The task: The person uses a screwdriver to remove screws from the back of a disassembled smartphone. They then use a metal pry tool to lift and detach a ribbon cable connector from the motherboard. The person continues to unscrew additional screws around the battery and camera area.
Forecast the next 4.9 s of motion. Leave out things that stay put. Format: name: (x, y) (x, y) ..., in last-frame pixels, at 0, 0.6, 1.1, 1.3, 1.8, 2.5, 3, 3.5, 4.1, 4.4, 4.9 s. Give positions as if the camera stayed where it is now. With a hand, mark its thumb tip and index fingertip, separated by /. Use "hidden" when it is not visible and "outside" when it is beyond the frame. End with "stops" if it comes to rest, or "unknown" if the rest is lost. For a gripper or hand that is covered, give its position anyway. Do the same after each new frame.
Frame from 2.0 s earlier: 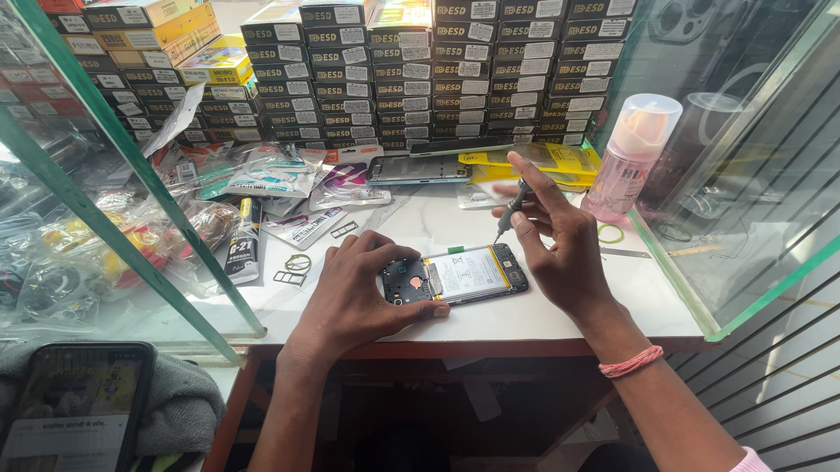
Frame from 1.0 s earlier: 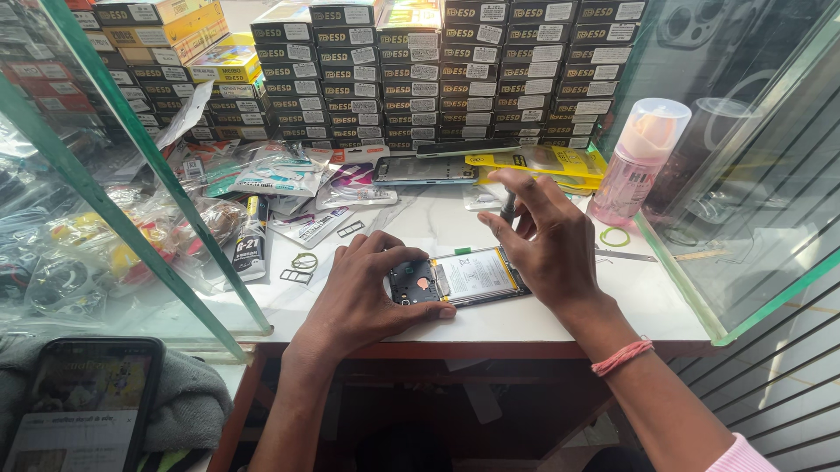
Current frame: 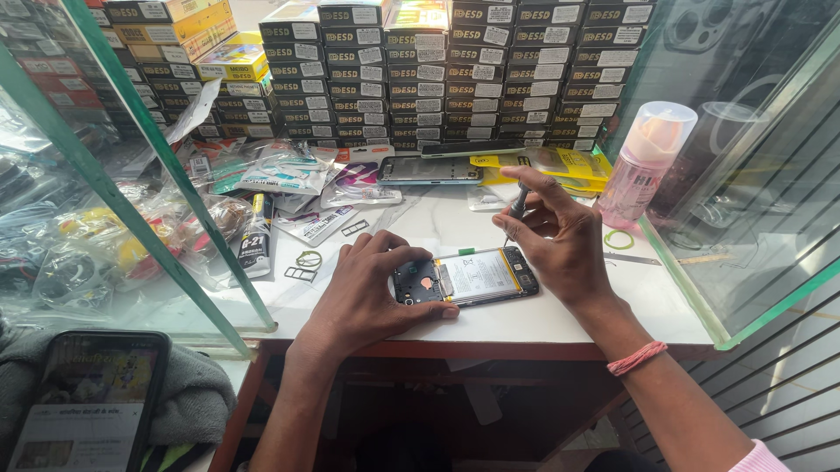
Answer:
small grey precision screwdriver: (517, 212) (522, 211) (520, 212) (522, 210) (524, 213) (560, 202) stops
left hand: (452, 319)/(423, 262) (452, 320)/(423, 263) (453, 319)/(424, 264) (451, 320)/(423, 263) (377, 234)/(379, 228) (444, 318)/(413, 266) (400, 213)/(404, 199) (402, 203)/(415, 195) (406, 209)/(424, 195) (394, 209)/(411, 200) (412, 230)/(429, 222)
right hand: (498, 222)/(507, 171) (508, 220)/(517, 163) (511, 218)/(515, 166) (507, 222)/(517, 164) (511, 224)/(522, 164) (546, 203)/(581, 147) (539, 204)/(576, 147) stops

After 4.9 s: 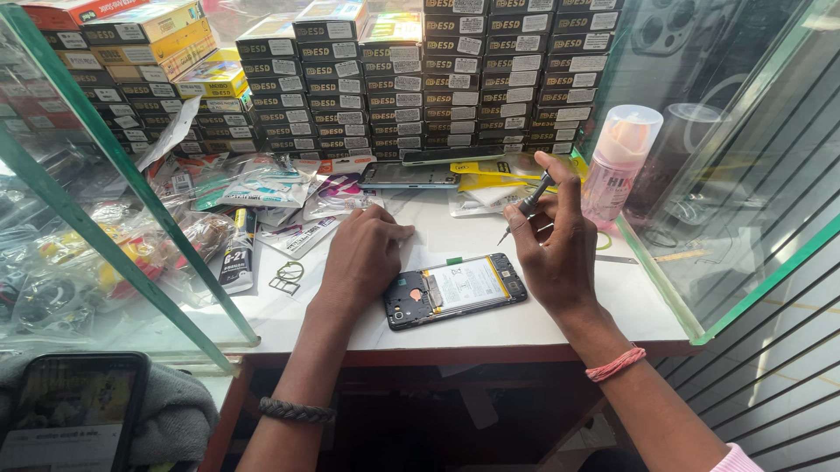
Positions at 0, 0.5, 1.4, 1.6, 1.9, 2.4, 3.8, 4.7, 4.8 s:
small grey precision screwdriver: (528, 206) (513, 208) (487, 217) (486, 216) (480, 218) (478, 219) (521, 212) (514, 213) (515, 213)
left hand: (393, 238)/(410, 230) (395, 237)/(413, 213) (399, 240)/(425, 225) (399, 239)/(422, 224) (398, 240)/(418, 226) (399, 240)/(418, 225) (413, 329)/(410, 243) (406, 283)/(404, 249) (413, 291)/(407, 252)
right hand: (512, 208)/(543, 154) (505, 213)/(529, 160) (493, 222)/(495, 201) (491, 220)/(494, 209) (487, 220)/(488, 211) (486, 223)/(487, 211) (516, 212)/(552, 174) (511, 213)/(545, 158) (511, 213)/(544, 159)

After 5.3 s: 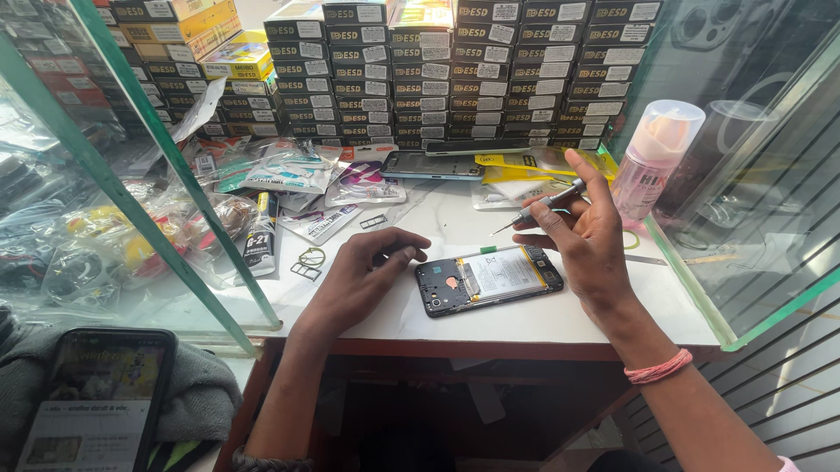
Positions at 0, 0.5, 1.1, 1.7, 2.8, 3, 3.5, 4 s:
small grey precision screwdriver: (538, 210) (521, 212) (474, 216) (491, 219) (487, 239) (487, 239) (488, 240) (493, 223)
left hand: (410, 258)/(426, 247) (415, 262)/(424, 248) (406, 256)/(421, 244) (430, 277)/(428, 249) (430, 284)/(444, 274) (430, 284)/(444, 274) (433, 284)/(445, 275) (433, 280)/(444, 268)
right hand: (539, 209)/(567, 153) (520, 214)/(539, 164) (475, 217)/(484, 165) (487, 219)/(499, 169) (487, 232)/(487, 189) (487, 232)/(487, 190) (487, 233)/(488, 190) (486, 220)/(503, 182)

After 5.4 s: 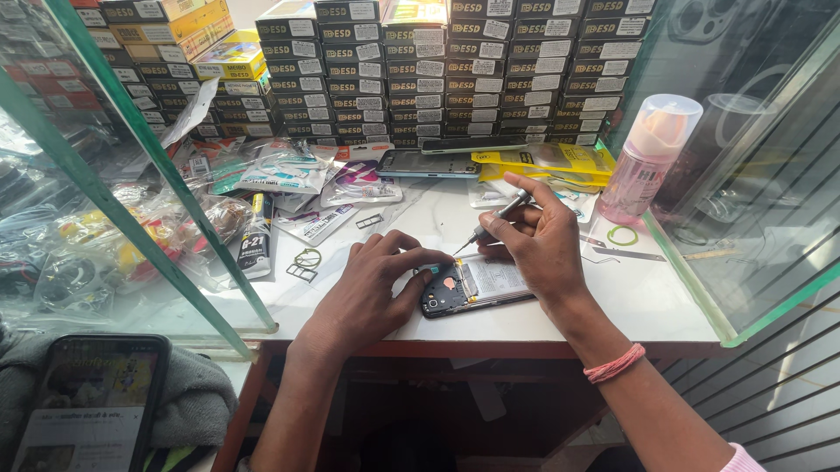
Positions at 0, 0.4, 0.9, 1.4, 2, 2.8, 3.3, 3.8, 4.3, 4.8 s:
small grey precision screwdriver: (493, 223) (492, 222) (488, 226) (481, 226) (466, 226) stops
right hand: (486, 219)/(503, 176) (487, 218)/(504, 174) (482, 223)/(497, 176) (474, 230)/(496, 165) (448, 241)/(453, 172) (455, 227)/(460, 174) (458, 231)/(457, 176) (461, 235)/(456, 170) stops

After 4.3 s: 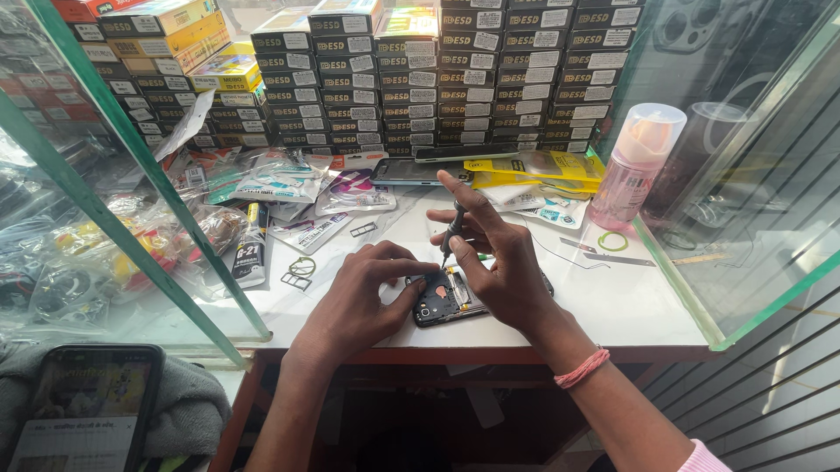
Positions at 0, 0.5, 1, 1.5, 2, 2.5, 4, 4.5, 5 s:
small grey precision screwdriver: (453, 232) (453, 231) (450, 231) (449, 235) (451, 232) (452, 233) (455, 234) (541, 192) (482, 189)
right hand: (454, 240)/(446, 173) (453, 240)/(445, 175) (447, 239)/(444, 174) (447, 242)/(438, 183) (449, 239)/(445, 178) (451, 242)/(446, 176) (445, 242)/(455, 175) (528, 187)/(569, 150) (480, 197)/(498, 141)

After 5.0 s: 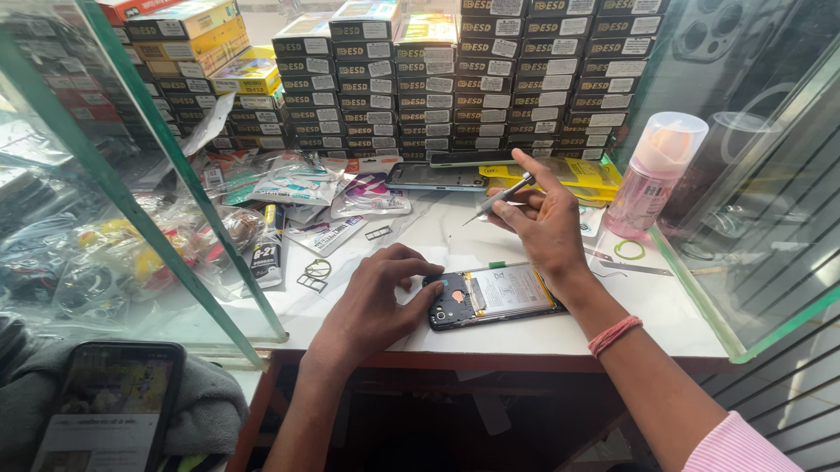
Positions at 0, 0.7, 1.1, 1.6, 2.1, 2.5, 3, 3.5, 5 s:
small grey precision screwdriver: (499, 198) (495, 201) (524, 189) (538, 184) (527, 201) (481, 247) (473, 253) (477, 257) (463, 260)
left hand: (437, 292)/(439, 276) (438, 291)/(439, 276) (454, 319)/(442, 273) (457, 334)/(445, 270) (442, 332)/(448, 260) (437, 327)/(446, 242) (437, 333)/(446, 247) (439, 333)/(446, 251) (438, 330)/(442, 290)
right hand: (497, 205)/(516, 150) (494, 209)/(503, 168) (522, 190)/(538, 158) (546, 183)/(564, 149) (532, 199)/(542, 158) (482, 250)/(486, 199) (479, 260)/(477, 209) (480, 262)/(478, 212) (460, 280)/(466, 194)

